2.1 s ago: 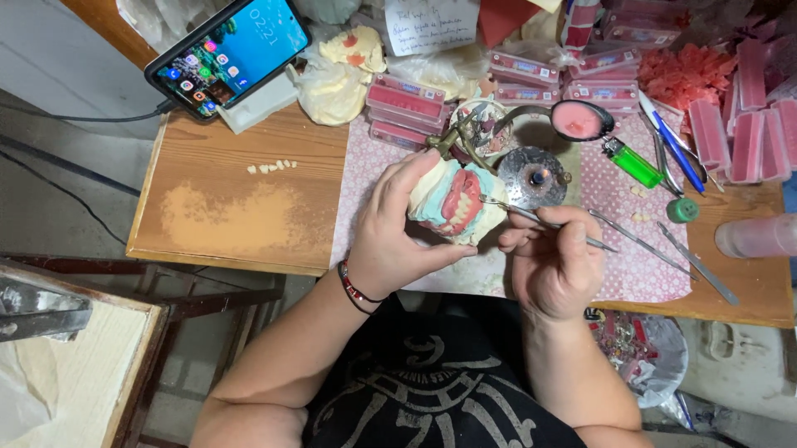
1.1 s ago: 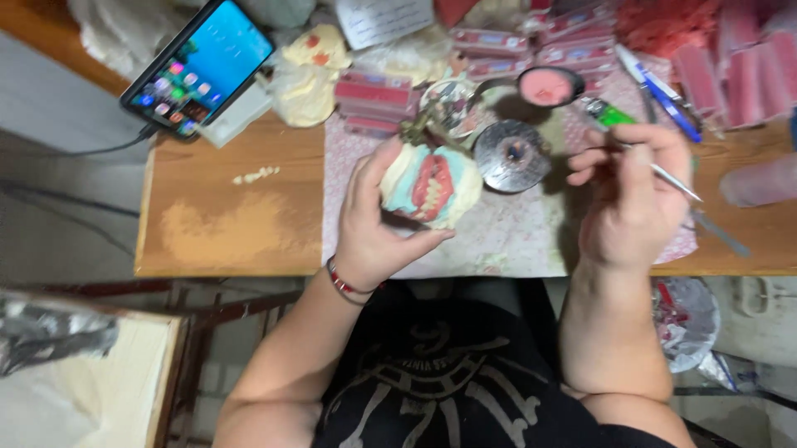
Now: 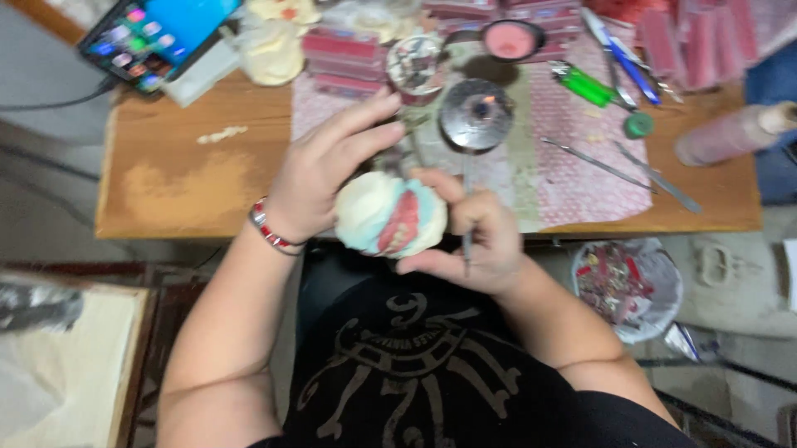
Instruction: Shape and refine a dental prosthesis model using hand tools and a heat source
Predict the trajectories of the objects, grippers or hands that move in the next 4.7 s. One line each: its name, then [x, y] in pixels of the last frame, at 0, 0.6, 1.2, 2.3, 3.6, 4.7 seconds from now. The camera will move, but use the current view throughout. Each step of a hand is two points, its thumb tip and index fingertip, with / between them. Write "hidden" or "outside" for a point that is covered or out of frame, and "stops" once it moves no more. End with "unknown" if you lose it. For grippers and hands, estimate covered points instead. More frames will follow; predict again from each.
dental articulator with upper and lower denture models: [391, 209] [379, 110] [394, 101] [388, 101] [385, 109] [362, 126]
metal wax knife: [467, 218] [442, 203] [528, 140] [528, 142] [521, 147] [523, 148]
left hand: [386, 182]/[401, 131] [402, 76]/[401, 59] [419, 92]/[419, 37] [421, 102]/[404, 46] [425, 78]/[385, 1] [388, 86]/[352, 43]
right hand: [411, 270]/[463, 232] [405, 222]/[433, 200] [519, 137]/[519, 116] [525, 139]/[523, 132] stops

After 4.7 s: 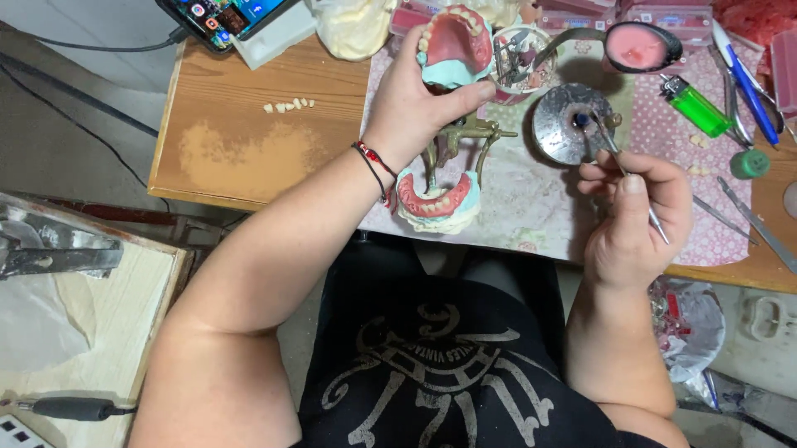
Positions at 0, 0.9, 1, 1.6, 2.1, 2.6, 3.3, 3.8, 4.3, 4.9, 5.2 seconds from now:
metal wax knife: [630, 180] [628, 177] [626, 178] [615, 202] [516, 243] [509, 244] [504, 251] stops
right hand: [632, 174]/[627, 162] [628, 175]/[623, 162] [625, 175]/[624, 163] [610, 193]/[607, 166] [517, 251]/[499, 229] [511, 252]/[493, 233] [509, 257]/[488, 240] [514, 255]/[493, 240] [514, 259]/[491, 236] [509, 259]/[487, 245] [509, 260]/[488, 242]

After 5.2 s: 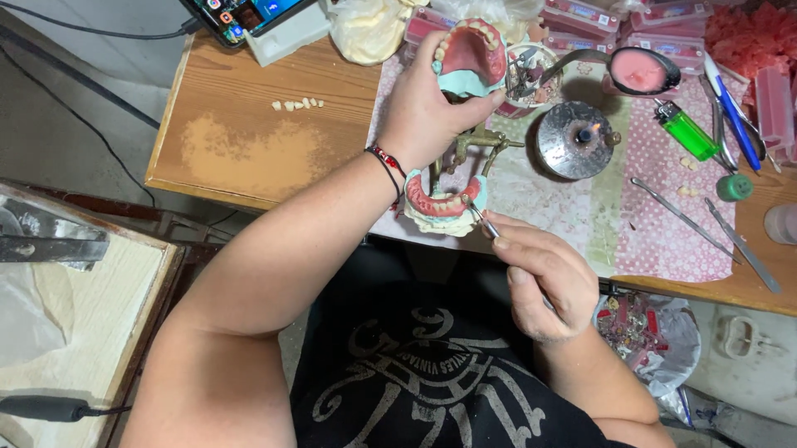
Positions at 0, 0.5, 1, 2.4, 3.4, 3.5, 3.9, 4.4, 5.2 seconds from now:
metal wax knife: [513, 258] [528, 245] [539, 244] [711, 184] [636, 182] [638, 184] [640, 186] stops
left hand: [504, 96]/[465, 44] [501, 96]/[462, 47] [501, 103]/[460, 43] [495, 92]/[444, 34] [497, 87]/[451, 30] [496, 86]/[450, 30] [498, 89]/[450, 28] [502, 92]/[453, 29] [503, 92]/[464, 35]
right hand: [517, 268]/[496, 250] [528, 256]/[514, 230] [535, 250]/[517, 232] [683, 165]/[698, 159] [639, 175]/[626, 167] [639, 177]/[628, 167] [641, 181]/[631, 173] stops

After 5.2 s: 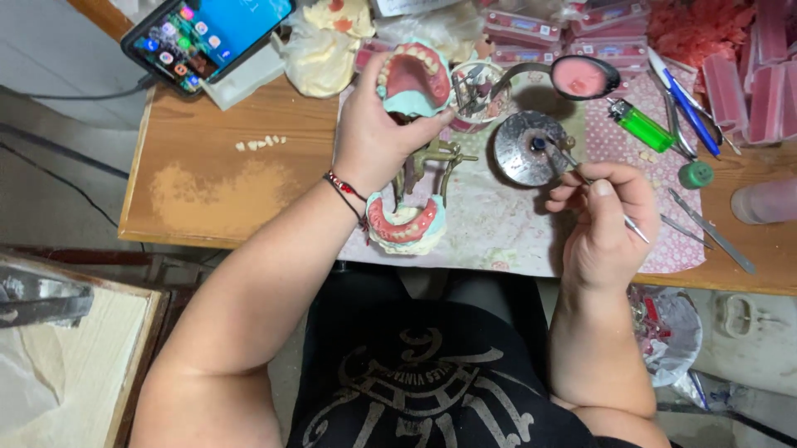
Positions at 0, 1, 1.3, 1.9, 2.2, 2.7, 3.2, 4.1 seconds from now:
metal wax knife: [598, 189] [585, 217] [489, 265] [477, 266] [475, 262] [481, 259] [469, 266] [522, 248]
right hand: [597, 181]/[587, 172] [582, 211]/[568, 194] [492, 271]/[469, 254] [476, 269]/[455, 258] [478, 268]/[456, 258] [482, 268]/[462, 251] [468, 280]/[450, 263] [516, 261]/[504, 237]

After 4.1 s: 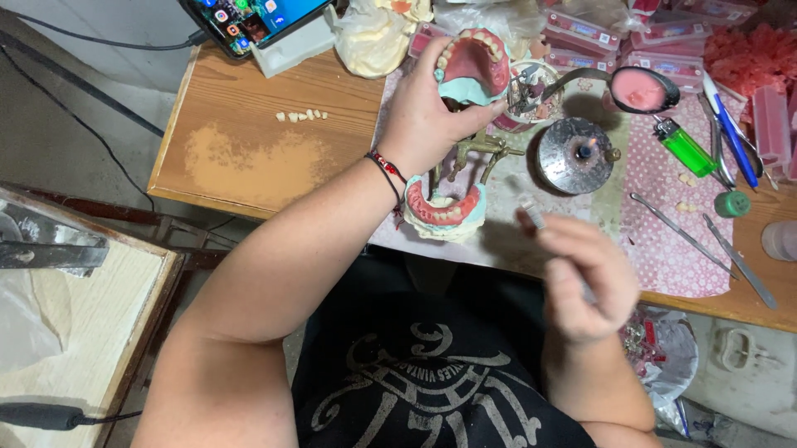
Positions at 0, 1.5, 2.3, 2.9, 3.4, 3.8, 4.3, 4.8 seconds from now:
metal wax knife: [558, 253] [642, 216] [637, 203] stops
right hand: [555, 264]/[545, 238] [638, 220]/[631, 208] [663, 217]/[674, 236] [687, 209]/[686, 190] [708, 208]/[699, 207] [681, 208]/[680, 194] [686, 230]/[682, 227] [594, 225]/[597, 222]

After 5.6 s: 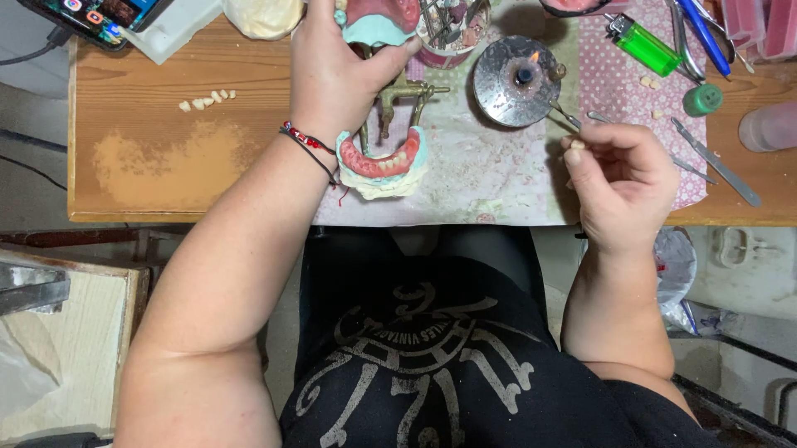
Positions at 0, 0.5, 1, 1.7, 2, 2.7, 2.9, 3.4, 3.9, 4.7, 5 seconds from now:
dental articulator with upper and lower denture models: [385, 90] [385, 91] [386, 88] [384, 87] [387, 87] [383, 90] [378, 87] [389, 86] [395, 82] [403, 93] [403, 93]
small artificial tooth: [577, 146] [562, 148] [565, 142] [562, 148] [562, 154] [559, 146] [559, 148] [549, 150] [545, 154] [532, 157] [526, 159]
left hand: [417, 39]/outside [416, 38]/[364, 3] [415, 43]/outside [416, 45]/outside [418, 47]/outside [414, 46]/outside [409, 41]/outside [413, 50]/outside [411, 57]/outside [418, 58]/outside [419, 56]/[399, 0]
right hand: [569, 150]/[588, 133] [564, 151]/[571, 139] [567, 147]/[570, 129] [563, 155]/[564, 136] [571, 160]/[566, 149] [562, 150]/[566, 137] [557, 153]/[565, 131] [554, 151]/[556, 142] [546, 154]/[552, 148] [533, 154]/[538, 149] [529, 155]/[531, 151]

